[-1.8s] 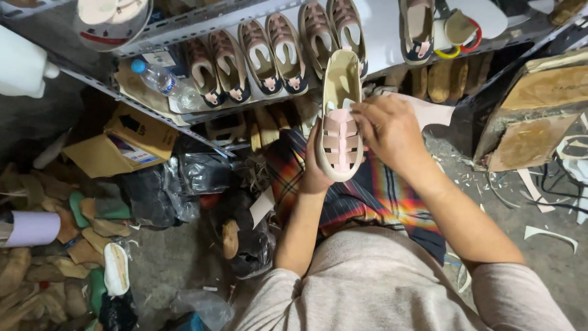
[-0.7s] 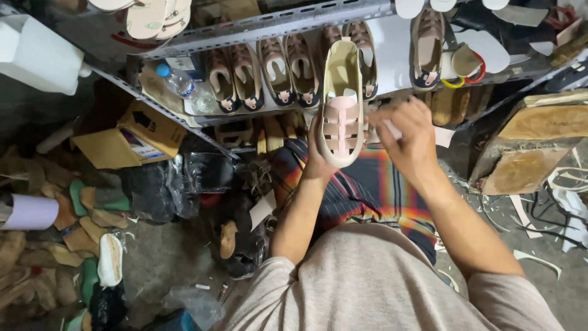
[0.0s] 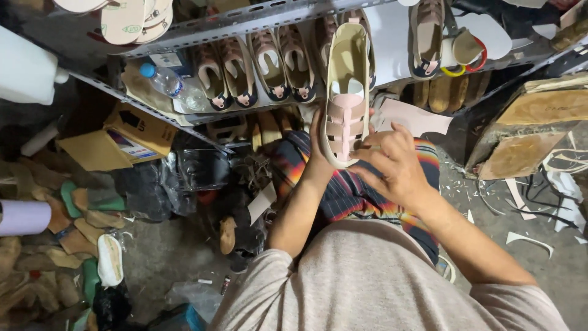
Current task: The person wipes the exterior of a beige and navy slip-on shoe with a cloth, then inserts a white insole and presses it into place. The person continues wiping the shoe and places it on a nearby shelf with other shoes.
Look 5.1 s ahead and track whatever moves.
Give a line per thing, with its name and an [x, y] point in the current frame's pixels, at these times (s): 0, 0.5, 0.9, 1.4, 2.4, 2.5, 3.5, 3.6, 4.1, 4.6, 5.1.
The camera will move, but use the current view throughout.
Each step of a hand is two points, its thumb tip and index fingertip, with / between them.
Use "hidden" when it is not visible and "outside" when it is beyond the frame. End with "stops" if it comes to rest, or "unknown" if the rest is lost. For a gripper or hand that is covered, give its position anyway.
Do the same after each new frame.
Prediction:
beige and navy shoe with pink straps: [347, 95] [350, 97] [355, 98] [358, 104] [358, 106] [358, 106] [355, 101] [355, 101] [349, 97] stops
left hand: [322, 112]/[365, 108] [320, 99]/[361, 102] [330, 100]/[346, 105] [331, 106]/[351, 110] [332, 105]/[354, 103] [332, 107]/[356, 102] [324, 103]/[348, 100] [325, 103]/[349, 99] [323, 103]/[347, 101] [327, 100]/[351, 98] [324, 95]/[355, 96]
right hand: [352, 170]/[354, 156] [354, 170]/[349, 152] [369, 159]/[358, 139] [368, 155]/[358, 137] [365, 127]/[366, 115] [364, 129]/[369, 117] [364, 137]/[356, 132] [361, 137]/[355, 133] [374, 138]/[364, 132] [369, 144]/[356, 144] [368, 151]/[360, 148]

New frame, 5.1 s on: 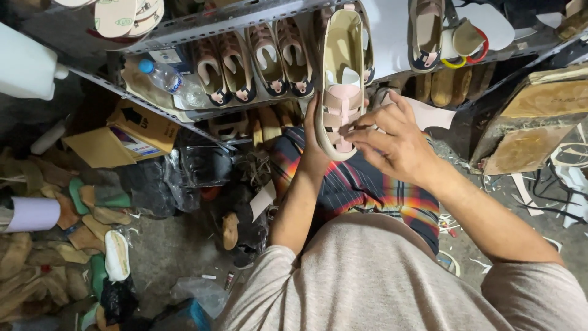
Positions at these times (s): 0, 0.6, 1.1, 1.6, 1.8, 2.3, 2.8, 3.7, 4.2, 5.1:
beige and navy shoe with pink straps: [342, 85] [338, 85] [339, 85] [337, 81] [334, 80] [334, 81] [335, 81] [332, 81] [330, 78] [352, 116]
left hand: [314, 87]/[345, 88] [309, 88]/[352, 88] [307, 89]/[356, 88] [316, 90]/[353, 86] [314, 90]/[351, 85] [313, 94]/[352, 88] [312, 93]/[347, 87] [309, 95]/[340, 85] [308, 93]/[340, 84] [301, 125]/[323, 111]
right hand: [357, 142]/[349, 139] [356, 156]/[348, 141] [343, 161]/[346, 146] [348, 157]/[353, 144] [360, 152]/[364, 140] [356, 155]/[360, 141] [353, 159]/[351, 145] [351, 161]/[352, 157] [353, 159]/[358, 152] [380, 68]/[370, 62]

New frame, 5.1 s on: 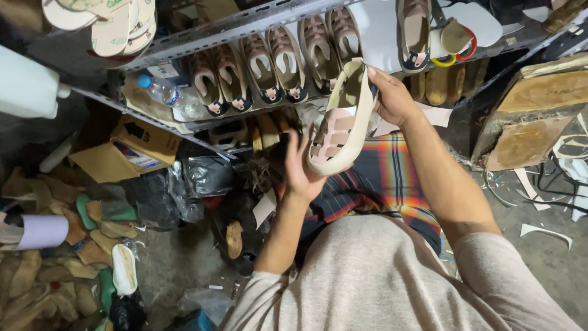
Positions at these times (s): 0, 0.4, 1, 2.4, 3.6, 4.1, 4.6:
beige and navy shoe with pink straps: [344, 118] [349, 113] [338, 117] [330, 106] [350, 102] [354, 96] [382, 50]
left hand: [292, 129]/[314, 114] [325, 158]/[311, 134] [273, 129]/[283, 124] [314, 92]/[329, 91] [328, 85]/[344, 83] [332, 84]/[348, 80] [289, 122]/[303, 118]
right hand: [368, 70]/[359, 65] [372, 71]/[364, 70] [397, 113]/[393, 93] [343, 164]/[355, 148] [358, 155]/[367, 144] [360, 152]/[367, 139] [386, 100]/[400, 92]

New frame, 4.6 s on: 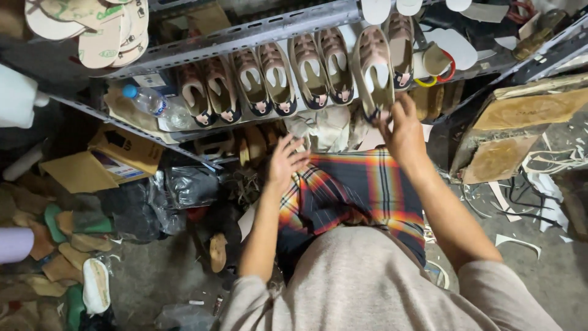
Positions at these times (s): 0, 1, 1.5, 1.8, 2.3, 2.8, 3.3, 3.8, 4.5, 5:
beige and navy shoe with pink straps: [374, 74] [372, 52] stops
beige and navy shoe with pink straps: [401, 52] [401, 52] [401, 52] [401, 52] [401, 52] [401, 52] [401, 52] [400, 45] [361, 122] [329, 143]
pale yellow wiping cloth: [433, 61] [433, 61] [434, 54] [411, 68] [349, 131] [362, 142] [354, 145] [401, 95] [373, 186] [390, 122]
left hand: [281, 138]/[294, 133] [268, 170]/[280, 162] [268, 168]/[280, 161] [312, 150]/[330, 148] [342, 124]/[336, 145] [355, 135]/[351, 136] [351, 141]/[342, 130] [311, 163]/[309, 158] [351, 125]/[359, 129] [309, 154]/[343, 155]
right hand: [376, 120]/[390, 113] [418, 77]/[419, 75] [448, 59]/[442, 44] [410, 99]/[409, 100] [380, 150]/[378, 132] [370, 139]/[371, 137] [362, 144]/[364, 133] [390, 86]/[401, 72] [379, 179]/[377, 163] [402, 123]/[405, 117]

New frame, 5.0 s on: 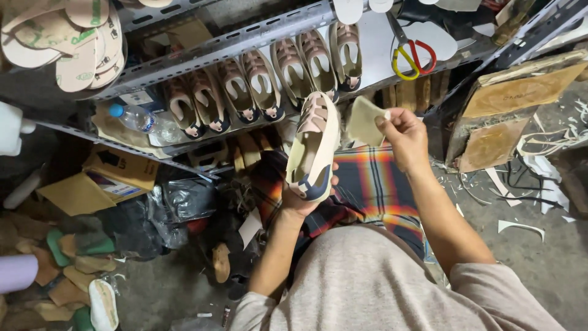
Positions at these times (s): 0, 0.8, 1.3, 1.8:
pale yellow wiping cloth: [366, 122] [346, 133] [326, 129] [339, 116]
left hand: [293, 160]/[326, 158] [286, 176]/[323, 172] [285, 169]/[324, 168] [277, 175]/[329, 169]
right hand: [380, 122]/[382, 116] [342, 170]/[325, 161] [336, 150]/[324, 140] [345, 149]/[335, 143]

